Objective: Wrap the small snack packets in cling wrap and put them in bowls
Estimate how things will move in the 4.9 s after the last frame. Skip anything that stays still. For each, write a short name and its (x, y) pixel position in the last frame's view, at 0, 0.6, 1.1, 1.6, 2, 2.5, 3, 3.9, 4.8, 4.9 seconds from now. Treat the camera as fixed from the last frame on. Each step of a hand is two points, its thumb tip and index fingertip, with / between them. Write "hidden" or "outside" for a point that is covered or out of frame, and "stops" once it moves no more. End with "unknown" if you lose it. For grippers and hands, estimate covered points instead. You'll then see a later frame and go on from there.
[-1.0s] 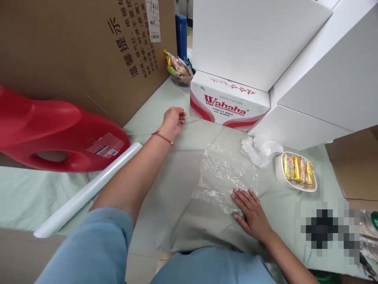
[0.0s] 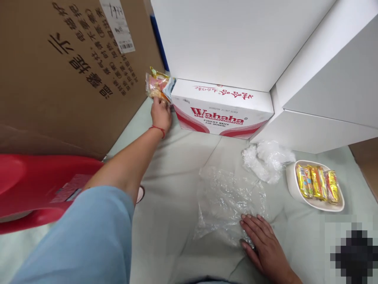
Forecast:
clear plastic bowl: (161, 93) (191, 174) (185, 147) (244, 212) (366, 241) outside (266, 212) (262, 209) (321, 182) (317, 177)
white bowl of yellow snacks: (316, 185) (316, 185) (316, 185) (316, 185) (316, 185) (316, 185) (316, 185) (353, 154) (360, 159) (360, 159)
bunch of assorted snack packets: (159, 84) (188, 155) (212, 150) stops
left hand: (174, 104)/(172, 104) (182, 178)/(182, 178) (191, 173)/(181, 177) (233, 218)/(228, 218) (216, 233)/(220, 229) (204, 244)/(205, 237) (196, 250)/(196, 248) (197, 248)/(196, 247) (197, 248)/(200, 246) (197, 247)/(201, 244)
right hand: (244, 241)/(238, 223) (243, 240)/(238, 223) (243, 239)/(238, 221) outside/(260, 225) outside/(366, 274) outside/(375, 206) (306, 242)/(297, 219) (332, 167)/(343, 157) (329, 204)/(323, 198) (329, 198)/(325, 187)

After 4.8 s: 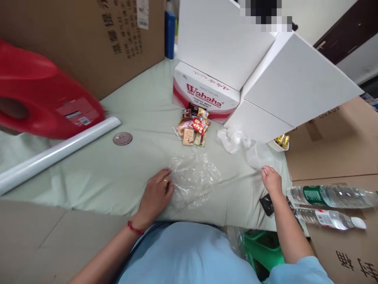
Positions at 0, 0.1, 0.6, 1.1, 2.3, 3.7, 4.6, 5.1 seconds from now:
sheet of cling wrap: (194, 178) (194, 178) (191, 177) (197, 183) (199, 179) (188, 184) (188, 188) (188, 188)
green-edged snack packet: (200, 139) (200, 139) (200, 139) (200, 139) (200, 139) (216, 144) (198, 175) (198, 175)
left hand: (170, 184)/(172, 185) (169, 183)/(172, 184) (178, 185)/(180, 170) (173, 173)/(177, 165) (187, 178)/(187, 164) (182, 183)/(184, 165) stops
right hand: (262, 170)/(260, 168) (263, 167)/(262, 161) (211, 179)/(209, 167) (230, 191)/(229, 185) (237, 191)/(240, 196) (217, 152)/(221, 150) (209, 169)/(209, 160) (231, 145)/(236, 141)

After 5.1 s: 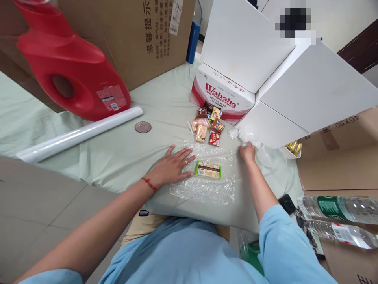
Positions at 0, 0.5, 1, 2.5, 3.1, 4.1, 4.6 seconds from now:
sheet of cling wrap: (204, 175) (204, 175) (202, 175) (213, 165) (209, 162) (207, 170) (218, 174)
crumpled wad of cling wrap: (248, 138) (243, 127) (239, 131) stops
left hand: (193, 172)/(196, 158) (193, 173)/(196, 157) (186, 165)/(190, 149) (180, 150)/(177, 142) (202, 175)/(208, 168) (172, 155)/(176, 153) (203, 166)/(202, 163)
right hand: (241, 146)/(247, 142) (239, 136)/(241, 133) (217, 212)/(216, 197) (236, 176)/(234, 184) (213, 152)/(214, 148) (210, 180)/(202, 177) (208, 184)/(199, 179)

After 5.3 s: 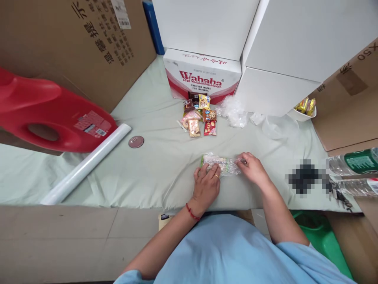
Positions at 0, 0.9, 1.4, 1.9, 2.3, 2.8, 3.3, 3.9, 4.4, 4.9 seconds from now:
sheet of cling wrap: (221, 165) (207, 163) (279, 135) (273, 131) (270, 129) stops
green-edged snack packet: (216, 165) (208, 163) (279, 136) (274, 131) (270, 129) stops
sheet of cling wrap: hidden hidden hidden hidden hidden (252, 121) (230, 176) (213, 181) (210, 186) (212, 190)
left hand: (216, 176)/(221, 168) (183, 181)/(188, 178) (186, 182)/(191, 177) (186, 182)/(191, 177) (186, 181)/(191, 178) (185, 181)/(190, 178) (186, 173)/(198, 182) (196, 171)/(195, 176) (196, 171)/(195, 176) (199, 177)/(198, 181)
right hand: (236, 161)/(236, 162) (203, 170)/(205, 163) (287, 125)/(284, 125) unknown

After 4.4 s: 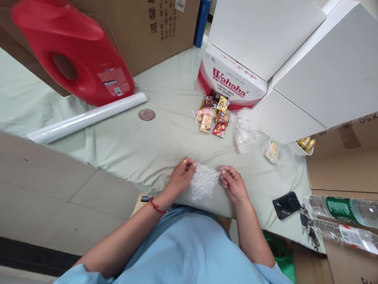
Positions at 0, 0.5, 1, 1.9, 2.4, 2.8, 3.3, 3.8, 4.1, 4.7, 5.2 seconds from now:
crumpled wad of cling wrap: (246, 130) (250, 123) (250, 125) stops
sheet of cling wrap: (204, 182) (205, 187) (205, 173) (214, 165) (203, 156) (203, 158) (203, 153) (191, 158) (199, 161) (213, 161) (219, 166)
left hand: (197, 163)/(194, 168) (198, 170)/(195, 174) (192, 165)/(190, 167) (207, 169)/(203, 164) (183, 156)/(179, 155) (177, 170)/(177, 167) (193, 168)/(187, 169) (182, 166)/(175, 174) (175, 167)/(168, 170) (199, 161)/(204, 157) (193, 165)/(198, 154)
right hand: (223, 170)/(222, 170) (244, 137)/(248, 133) unknown

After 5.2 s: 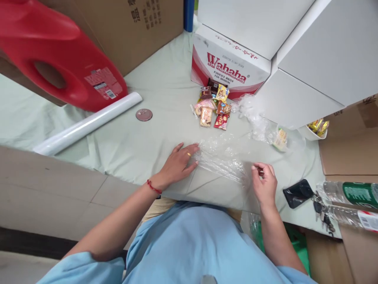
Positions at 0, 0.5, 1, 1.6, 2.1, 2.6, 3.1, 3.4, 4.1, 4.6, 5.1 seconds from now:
beige biscuit packet: (206, 117) (206, 117) (206, 117) (206, 117) (206, 117) (206, 117) (212, 115) (227, 134) (210, 159) stops
sheet of cling wrap: (223, 160) (222, 165) (217, 167) (224, 167) (218, 163) (211, 168) (210, 168) (210, 168) (210, 168) (210, 164) (212, 152)
left hand: (196, 162)/(201, 150) (192, 153)/(200, 149) (191, 151)/(196, 142) (206, 154)/(209, 153) (203, 157)/(204, 145) (194, 159)/(197, 146) (194, 159)/(198, 147) (194, 159)/(198, 147) (194, 159)/(197, 147) (181, 179)/(187, 163) (182, 156)/(182, 158)
right hand: (250, 167)/(249, 166) (201, 167)/(198, 164) (194, 192)/(183, 185) (191, 191)/(184, 186) (203, 202)/(192, 195) (231, 142)/(230, 139) (209, 115)/(213, 117) (224, 137)/(229, 135) (209, 166)/(210, 152) (225, 205)/(224, 190) (237, 172)/(233, 174)

